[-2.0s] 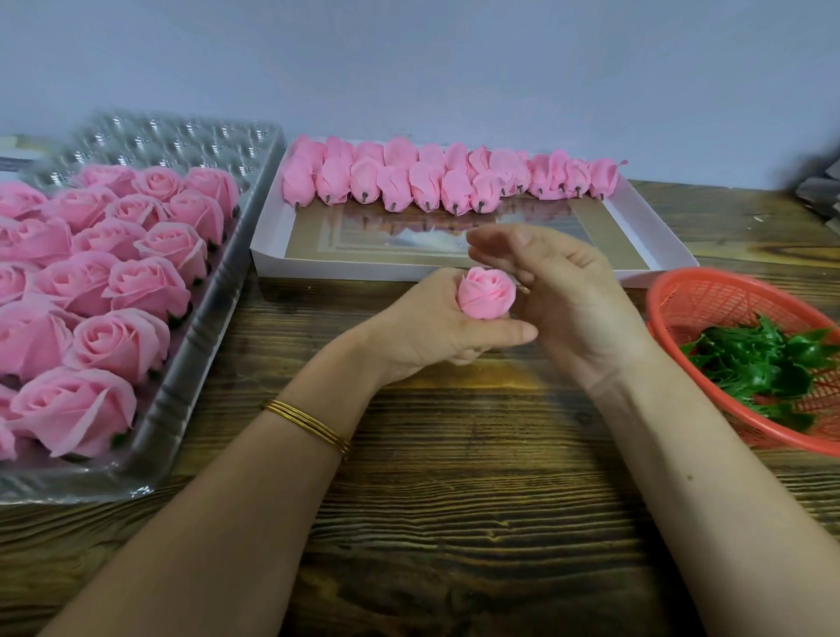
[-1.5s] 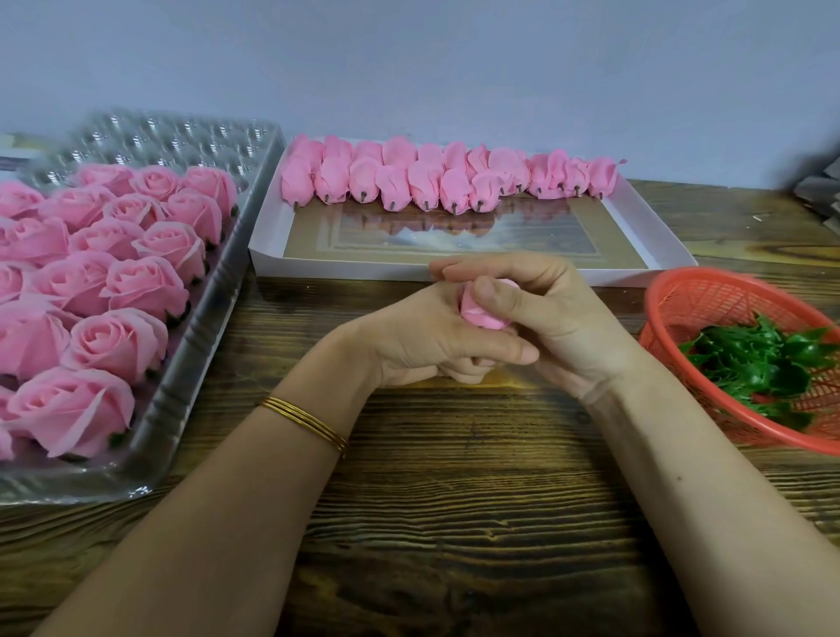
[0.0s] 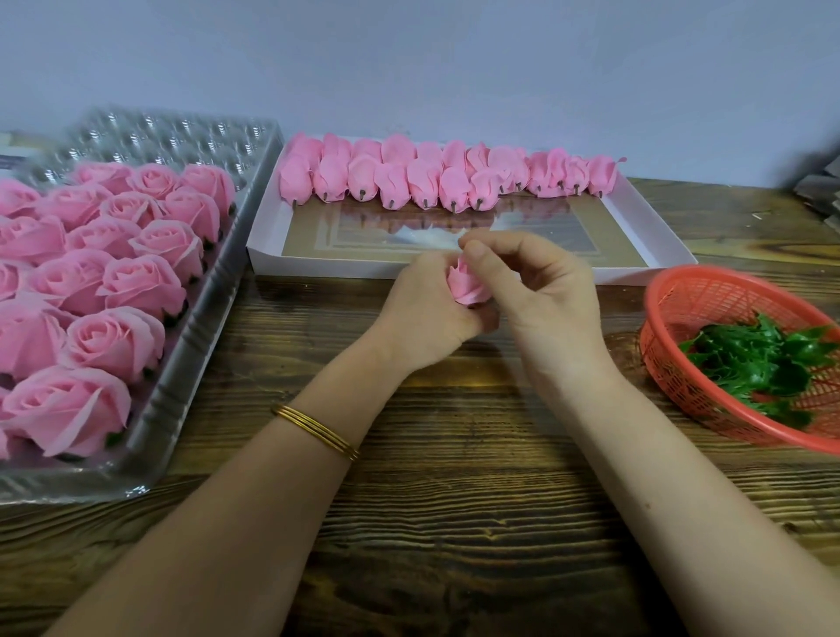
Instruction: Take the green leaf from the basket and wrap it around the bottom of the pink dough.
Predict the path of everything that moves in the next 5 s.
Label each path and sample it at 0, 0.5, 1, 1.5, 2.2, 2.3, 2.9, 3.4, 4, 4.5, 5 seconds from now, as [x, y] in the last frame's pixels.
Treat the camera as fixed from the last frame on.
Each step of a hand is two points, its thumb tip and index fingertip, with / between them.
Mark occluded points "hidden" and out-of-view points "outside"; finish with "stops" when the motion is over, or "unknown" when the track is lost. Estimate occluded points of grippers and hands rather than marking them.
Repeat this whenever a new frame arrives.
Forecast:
pink rose: [469, 282] [474, 274] [462, 267] [459, 265] [500, 287] [497, 285] [487, 282] [496, 307] [500, 285] [483, 276] [473, 276]
left hand: [506, 314]/[500, 284] [496, 298]/[502, 295] [492, 301]/[484, 298] [486, 296]/[478, 298] [495, 290]/[498, 301] [496, 287]/[501, 296] [500, 285]/[505, 302] [510, 350]/[511, 322] [505, 356]/[492, 344] [508, 330]/[501, 310] [504, 328]/[485, 314]
right hand: [468, 254]/[467, 245] [441, 278]/[455, 247] [436, 274]/[445, 232] [435, 285]/[428, 266] [464, 248]/[443, 247] [458, 254]/[442, 245] [440, 277]/[443, 240] [483, 251]/[462, 246] [463, 288]/[443, 274] [446, 276]/[429, 238] [494, 248]/[500, 249]

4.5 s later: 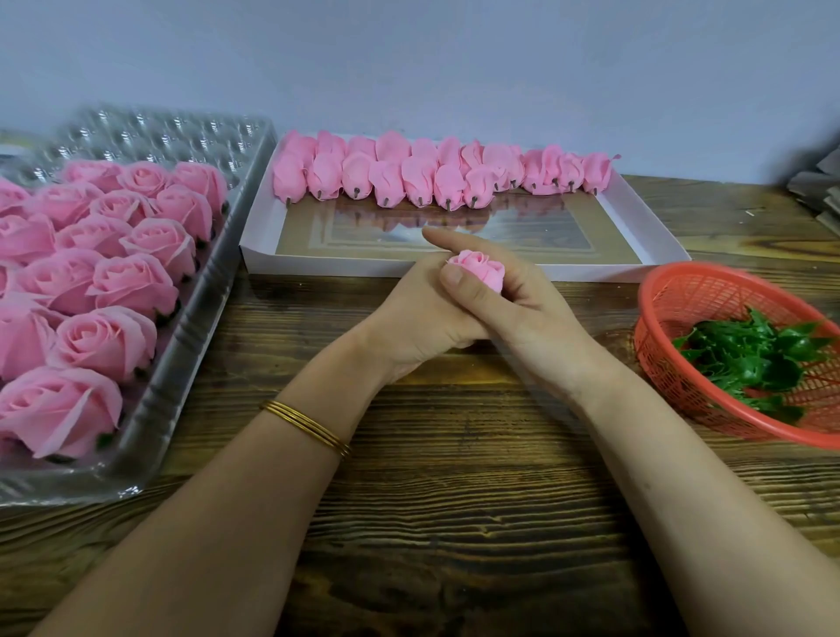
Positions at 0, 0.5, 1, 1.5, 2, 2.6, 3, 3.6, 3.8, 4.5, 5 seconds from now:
pink rose: [478, 273] [468, 274] [466, 278] [464, 279] [472, 286] [473, 287] [466, 281] [465, 283] [467, 285] [472, 286] [468, 296]
left hand: [502, 327]/[496, 307] [499, 326]/[480, 312] [488, 327]/[483, 313] [488, 326]/[491, 316] [492, 333]/[500, 312] [496, 329]/[495, 315] [489, 329]/[492, 312] [487, 332]/[509, 306] [488, 334]/[512, 302] [495, 335]/[483, 319] [503, 328]/[512, 299]
right hand: [440, 274]/[423, 236] [488, 245]/[494, 247] [474, 252]/[498, 278] [478, 262]/[488, 273] [486, 257]/[498, 275] [476, 265]/[489, 275] [483, 245]/[494, 276] [478, 276]/[475, 284] [476, 278]/[489, 291] [489, 247]/[496, 280] [456, 251]/[435, 278]

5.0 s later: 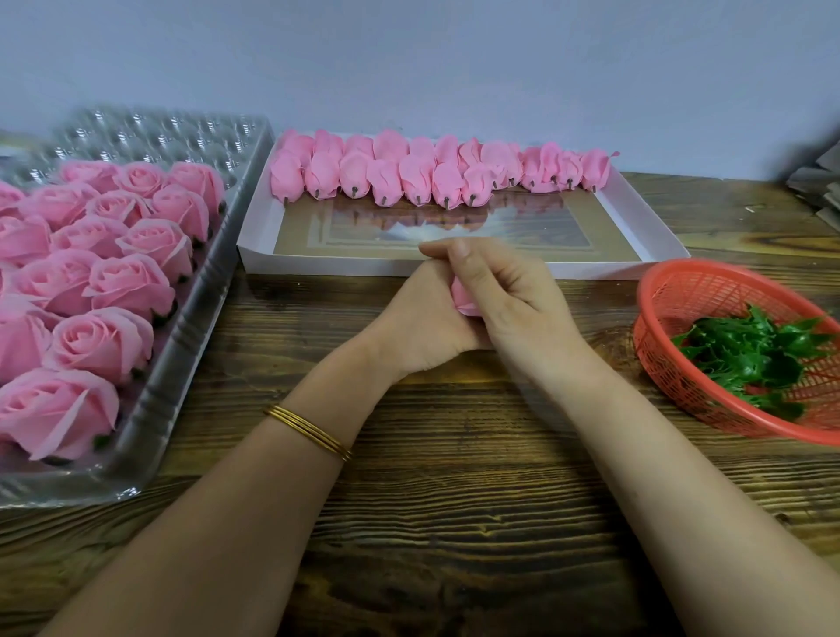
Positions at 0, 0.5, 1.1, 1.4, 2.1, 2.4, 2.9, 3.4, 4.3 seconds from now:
pink rose: [466, 294] [477, 281] [480, 291] [492, 312] [485, 295] [483, 295] [484, 281] [478, 292] [480, 280]
left hand: [502, 327]/[510, 297] [490, 319]/[497, 307] [509, 350]/[494, 331] [520, 386]/[492, 361] [507, 376]/[509, 339] [502, 361]/[488, 337] [509, 350]/[522, 305] [502, 341]/[498, 308] [495, 313]/[503, 307]
right hand: [454, 250]/[433, 277] [424, 282]/[421, 244] [520, 238]/[457, 224] [498, 256]/[439, 277] [453, 323]/[412, 269] [483, 227]/[449, 251] [431, 273]/[426, 254] [470, 236]/[449, 233] [429, 272]/[428, 246]

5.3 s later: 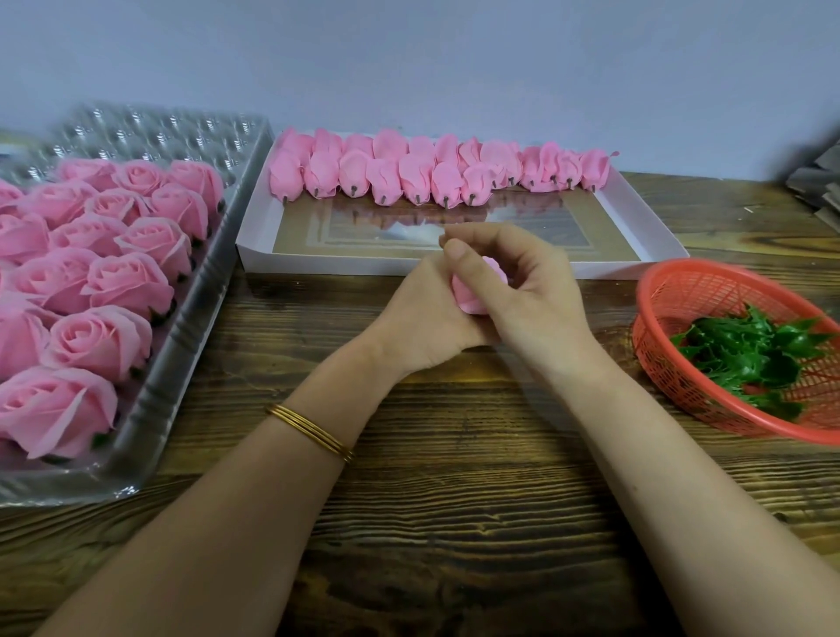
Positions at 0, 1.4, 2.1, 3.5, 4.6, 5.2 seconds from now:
pink rose: [478, 285] [476, 268] [470, 272] [442, 245] [451, 251] [461, 250]
left hand: [498, 326]/[487, 300] [497, 336]/[489, 306] [492, 325]/[484, 308] [508, 281]/[491, 266] [516, 298]/[501, 249] [489, 251]/[468, 244]
right hand: [448, 252]/[446, 240] [439, 279]/[444, 249] [463, 275]/[463, 228] [441, 315]/[427, 278] [453, 300]/[428, 274] [441, 307]/[440, 288]

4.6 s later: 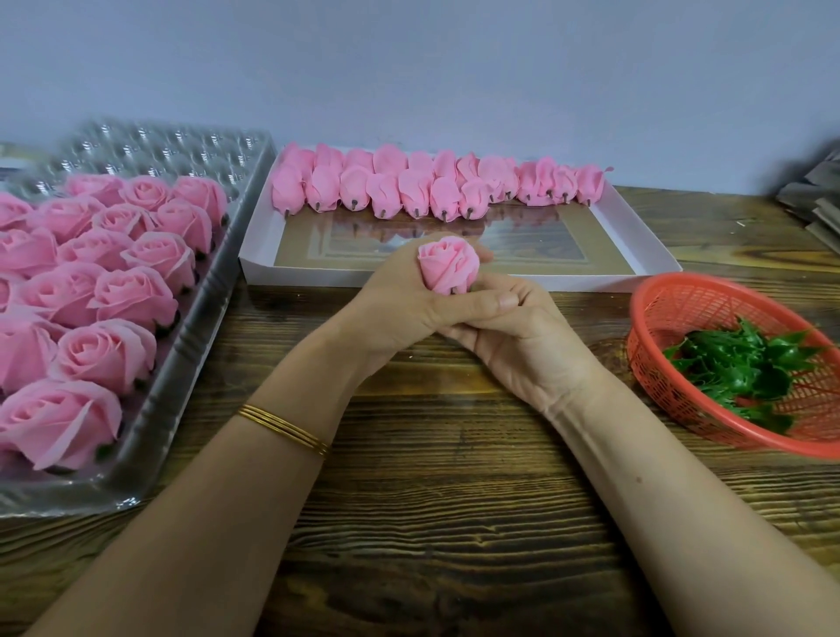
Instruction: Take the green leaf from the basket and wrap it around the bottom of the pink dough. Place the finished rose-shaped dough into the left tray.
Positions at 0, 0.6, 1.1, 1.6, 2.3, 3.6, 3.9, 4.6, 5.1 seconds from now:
pink rose: [449, 265] [458, 265] [459, 269] [444, 269] [161, 61] hidden hidden [58, 176] [58, 176]
left hand: [512, 311]/[498, 264] [486, 265]/[466, 258] [470, 275]/[461, 264] [457, 281]/[438, 284] [189, 91]/[186, 91] [20, 195]/[46, 199] [38, 205]/[54, 201] [56, 203]/[70, 193] [47, 207]/[64, 202]
right hand: [451, 313]/[427, 287] [439, 320]/[438, 302] [436, 324]/[452, 276] [423, 323]/[442, 274] [436, 329]/[429, 294] [440, 326]/[425, 298] stops

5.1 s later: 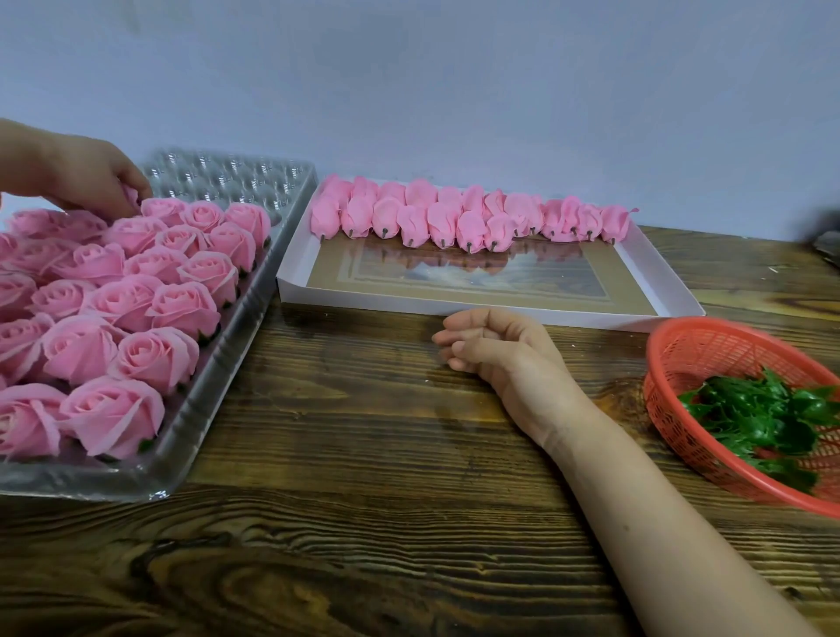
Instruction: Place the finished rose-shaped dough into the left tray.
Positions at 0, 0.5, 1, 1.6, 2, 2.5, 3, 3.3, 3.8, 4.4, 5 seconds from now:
pink rose: [130, 197] [133, 201] [135, 204] hidden hidden hidden hidden [115, 206] stops
left hand: [117, 223]/[131, 219] [117, 212]/[138, 219] [123, 222]/[136, 217] [125, 209]/[128, 215] [123, 213]/[127, 211] [117, 217]/[123, 218] [117, 212]/[123, 217] [100, 195]/[146, 192] [412, 129]/[429, 110] [416, 284]/[430, 265] [423, 292]/[436, 264]
right hand: [452, 355]/[443, 328] [456, 352]/[442, 328] [456, 352]/[443, 329] [457, 352]/[444, 328] [453, 353]/[444, 328] [457, 354]/[443, 328] [454, 354]/[444, 328] [454, 353]/[444, 328] [456, 353]/[445, 327] [471, 337]/[464, 317] [514, 239]/[511, 245]

